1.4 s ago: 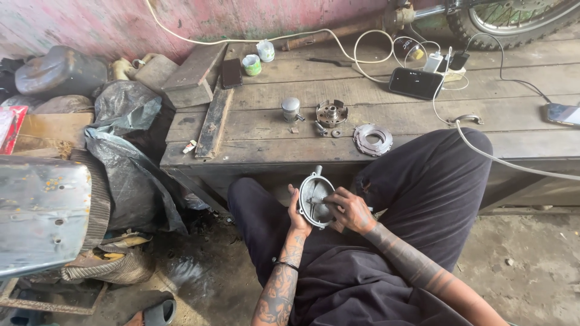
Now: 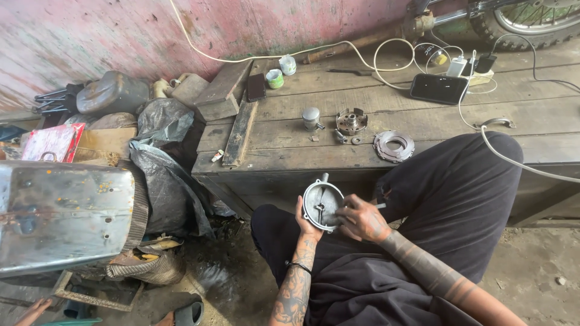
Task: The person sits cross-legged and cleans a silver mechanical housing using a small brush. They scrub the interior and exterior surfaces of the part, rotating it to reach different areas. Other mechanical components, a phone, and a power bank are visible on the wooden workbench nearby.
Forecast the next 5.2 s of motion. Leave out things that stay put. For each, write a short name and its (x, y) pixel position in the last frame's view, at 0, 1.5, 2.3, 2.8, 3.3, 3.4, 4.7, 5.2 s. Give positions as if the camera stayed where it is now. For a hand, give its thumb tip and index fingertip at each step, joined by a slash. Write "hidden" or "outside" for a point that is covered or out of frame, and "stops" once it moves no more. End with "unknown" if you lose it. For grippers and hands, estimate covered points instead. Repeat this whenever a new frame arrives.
left hand: (300, 196)/(316, 187) (306, 196)/(313, 187) (307, 195)/(312, 186) (309, 194)/(313, 185) stops

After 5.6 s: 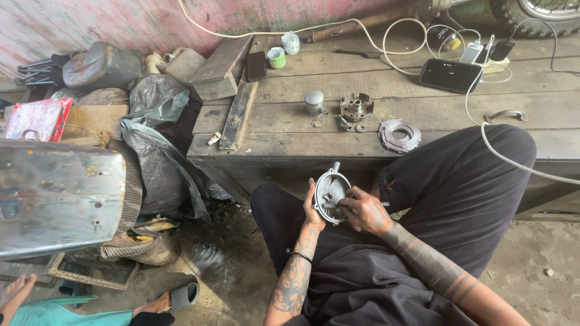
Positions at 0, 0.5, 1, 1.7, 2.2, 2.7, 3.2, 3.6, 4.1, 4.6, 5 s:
small dark brush: (357, 208) (352, 201) (357, 207) (354, 203) (358, 211) (357, 212) (355, 207) (352, 207) (352, 207) (347, 203) (367, 188)
right hand: (343, 212)/(341, 204) (344, 204)/(343, 198) (343, 210)/(341, 203) (344, 206)/(342, 199) (344, 211)/(341, 205) (343, 212)/(339, 207) (343, 208)/(341, 203) (342, 209)/(340, 205) (342, 210)/(340, 204) (344, 204)/(343, 199) (363, 187)/(361, 183)

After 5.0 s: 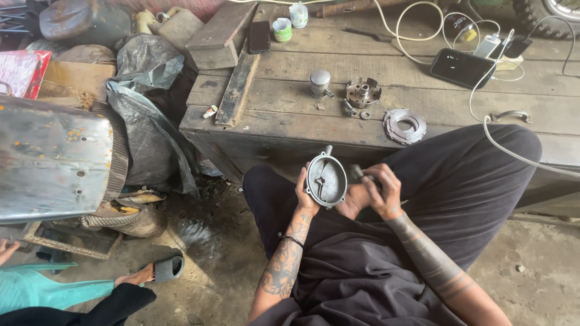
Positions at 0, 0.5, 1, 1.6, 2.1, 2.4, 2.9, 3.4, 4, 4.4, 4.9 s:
small dark brush: (368, 177) (434, 170) (407, 257) (443, 172) (415, 253) (385, 205) (358, 184) (354, 188) (354, 185) (352, 192) (354, 184)
right hand: (365, 176)/(362, 171) (438, 167)/(431, 172) (404, 258)/(417, 255) (445, 167)/(443, 168) (419, 251)/(417, 257) (390, 204)/(384, 214) (345, 190)/(343, 182) (344, 193)/(343, 186) (345, 188)/(344, 182) (341, 195)/(341, 189) (344, 187)/(343, 183)

